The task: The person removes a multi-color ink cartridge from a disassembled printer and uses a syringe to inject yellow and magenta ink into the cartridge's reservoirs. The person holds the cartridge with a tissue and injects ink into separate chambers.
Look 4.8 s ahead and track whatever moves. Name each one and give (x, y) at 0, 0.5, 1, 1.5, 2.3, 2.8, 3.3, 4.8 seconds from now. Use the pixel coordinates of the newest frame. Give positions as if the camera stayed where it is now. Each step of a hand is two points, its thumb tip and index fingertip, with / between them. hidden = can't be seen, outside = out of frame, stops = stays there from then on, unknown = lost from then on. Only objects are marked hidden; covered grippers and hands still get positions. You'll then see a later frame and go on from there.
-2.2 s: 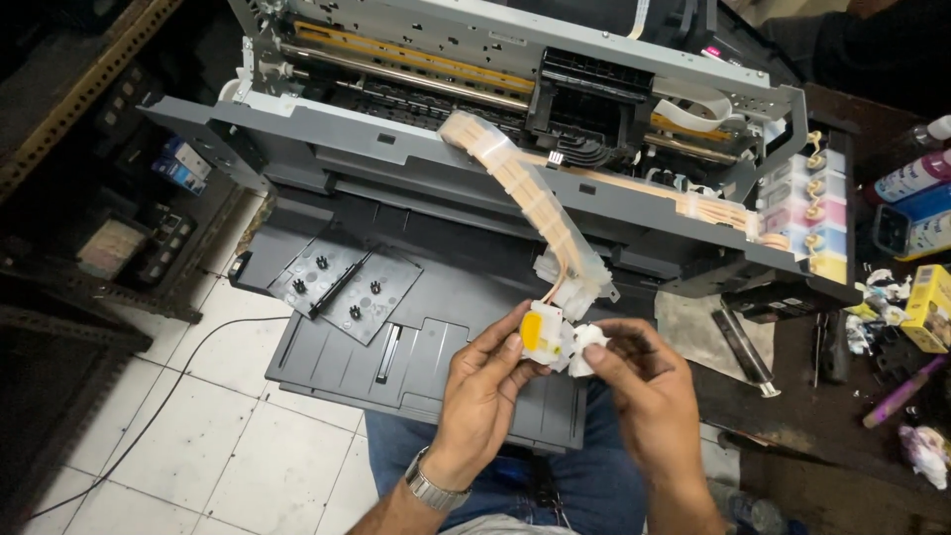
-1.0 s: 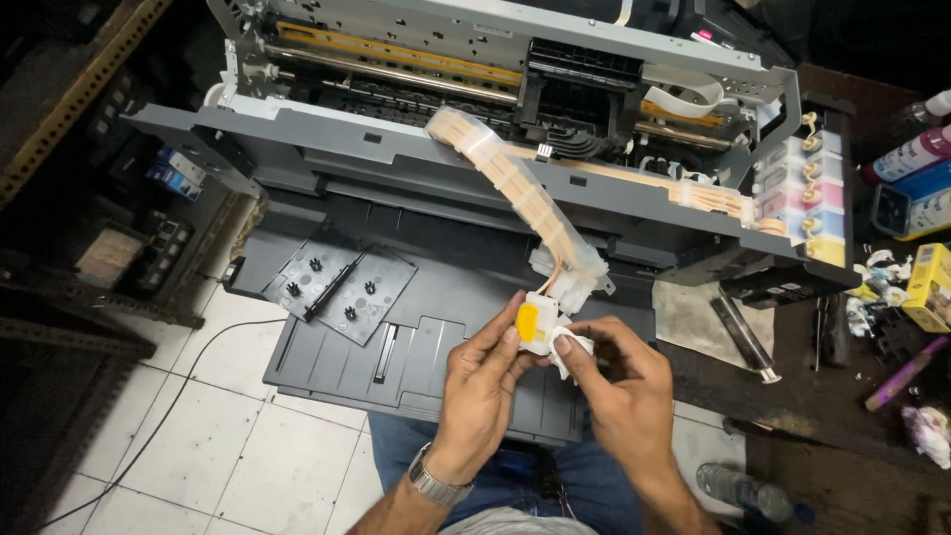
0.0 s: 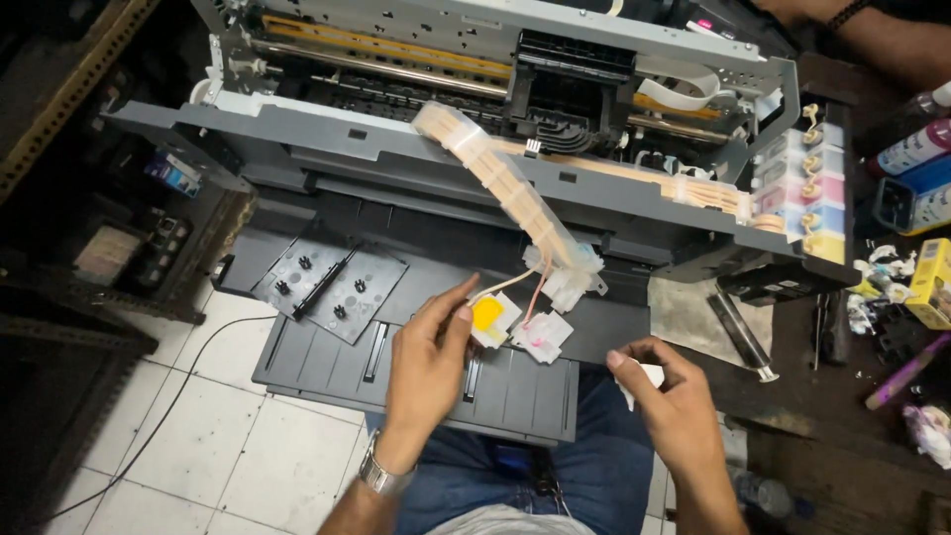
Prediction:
yellow ink damper cartridge: (492, 317) (492, 289) stops
magenta ink damper cartridge: (544, 336) (540, 338) (541, 329) (551, 333) (549, 332) (551, 324) (536, 317) (555, 326)
crumpled white tissue: (642, 379) (580, 361) (582, 356) (594, 361) (689, 357) (668, 293) stops
ink-stained syringe: (741, 333) (741, 333) (741, 333) (741, 333) (741, 333) (730, 314) (750, 334) (622, 367)
left hand: (467, 309)/(477, 276) (451, 349)/(439, 303) unknown
right hand: (614, 353)/(617, 369) (535, 374)/(562, 315) (539, 366)/(563, 308) (548, 371)/(570, 311) (643, 350)/(659, 318) (714, 318)/(752, 285) (748, 349)/(771, 344) (645, 399)/(642, 357)

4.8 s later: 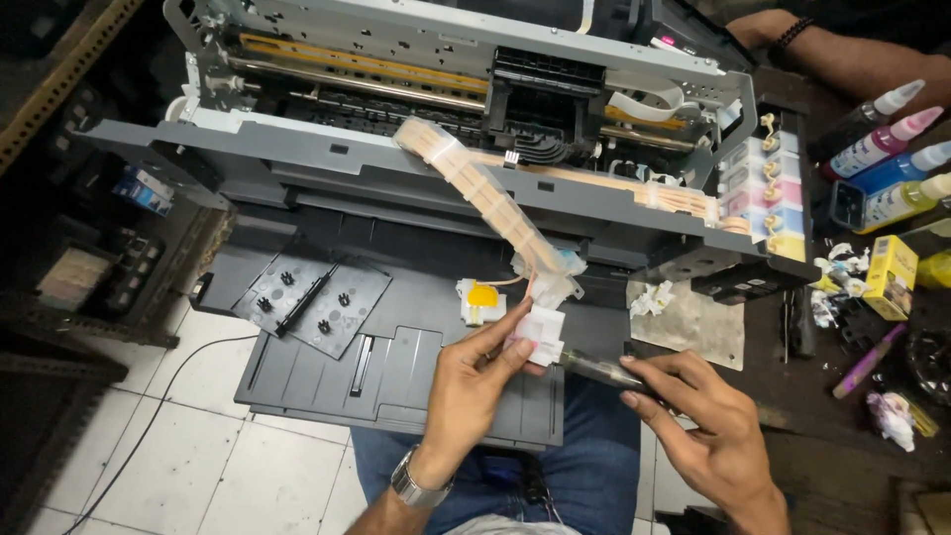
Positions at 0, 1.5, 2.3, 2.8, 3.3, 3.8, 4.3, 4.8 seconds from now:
magenta ink damper cartridge: (541, 334) (519, 329) (516, 322) (518, 316) (520, 326) stops
ink-stained syringe: (606, 372) (600, 354) (599, 339) (603, 325) (604, 326) (606, 330) (607, 332) (597, 361)
left hand: (534, 345)/(530, 300) (496, 331)/(507, 299) (493, 327)/(502, 297) (509, 338)/(506, 294) (522, 359)/(506, 296) (524, 360)/(506, 296) (524, 360)/(507, 295) (520, 361)/(516, 296)
right hand: (630, 402)/(625, 361) (653, 361)/(667, 363) (656, 347)/(675, 346) (653, 323)/(669, 322) (656, 322)/(675, 318) (658, 327)/(680, 323) (657, 331)/(668, 329) (638, 373)/(648, 372)

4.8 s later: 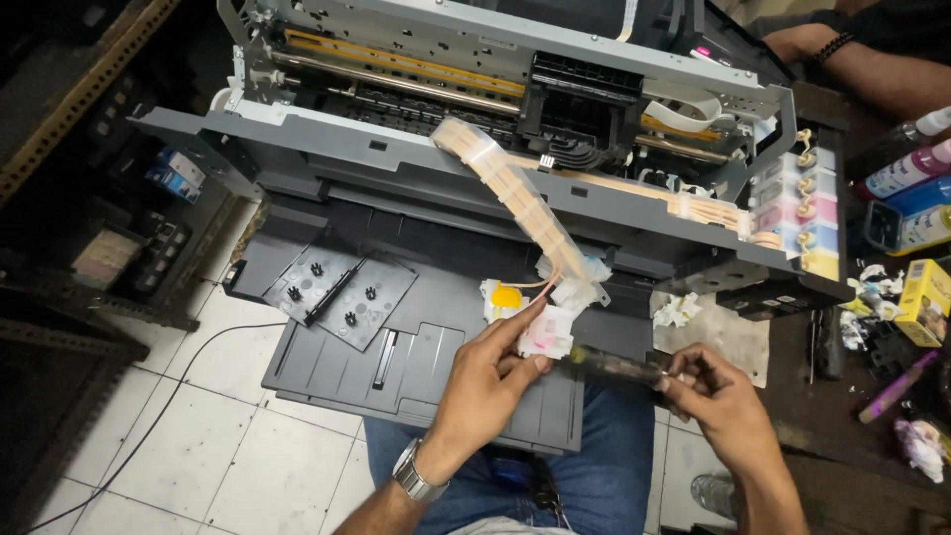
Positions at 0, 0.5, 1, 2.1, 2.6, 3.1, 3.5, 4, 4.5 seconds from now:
magenta ink damper cartridge: (547, 333) (558, 338) (558, 341) (560, 350) (558, 345) stops
ink-stained syringe: (618, 367) (610, 392) (598, 401) (602, 426) (599, 421) (602, 398) (589, 406) stops
left hand: (544, 362)/(543, 297) (549, 363)/(550, 308) (549, 364)/(552, 308) (550, 364)/(553, 317) (548, 358)/(551, 311) (552, 360)/(547, 301) (551, 360)/(551, 311) stops
right hand: (659, 381)/(670, 382) (642, 417)/(651, 417) (621, 427)/(638, 433) (636, 462)/(665, 487) (629, 457)/(650, 471) (620, 424)/(634, 416) (608, 433)/(629, 447) stops

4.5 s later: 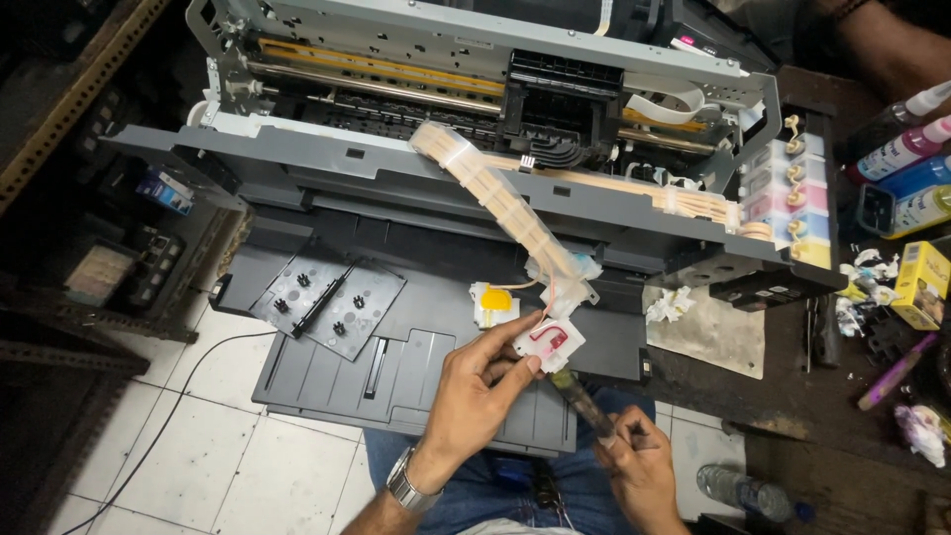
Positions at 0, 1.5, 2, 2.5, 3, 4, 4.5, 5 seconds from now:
magenta ink damper cartridge: (548, 342) (565, 355) (566, 357) (567, 359) (558, 344) (549, 338) stops
ink-stained syringe: (584, 404) (665, 374) (664, 366) (664, 369) (649, 356) (637, 345) stops
left hand: (540, 361)/(540, 313) (564, 392)/(554, 337) (566, 396)/(553, 341) (567, 397)/(552, 344) (557, 379)/(542, 332) (549, 367)/(533, 324) stops
right hand: (609, 434)/(627, 449) (726, 384)/(773, 384) (726, 369)/(759, 370) (724, 375)/(759, 374) (712, 361)/(749, 356) (699, 348)/(736, 344) (698, 350)/(733, 344) (692, 353)/(736, 351)

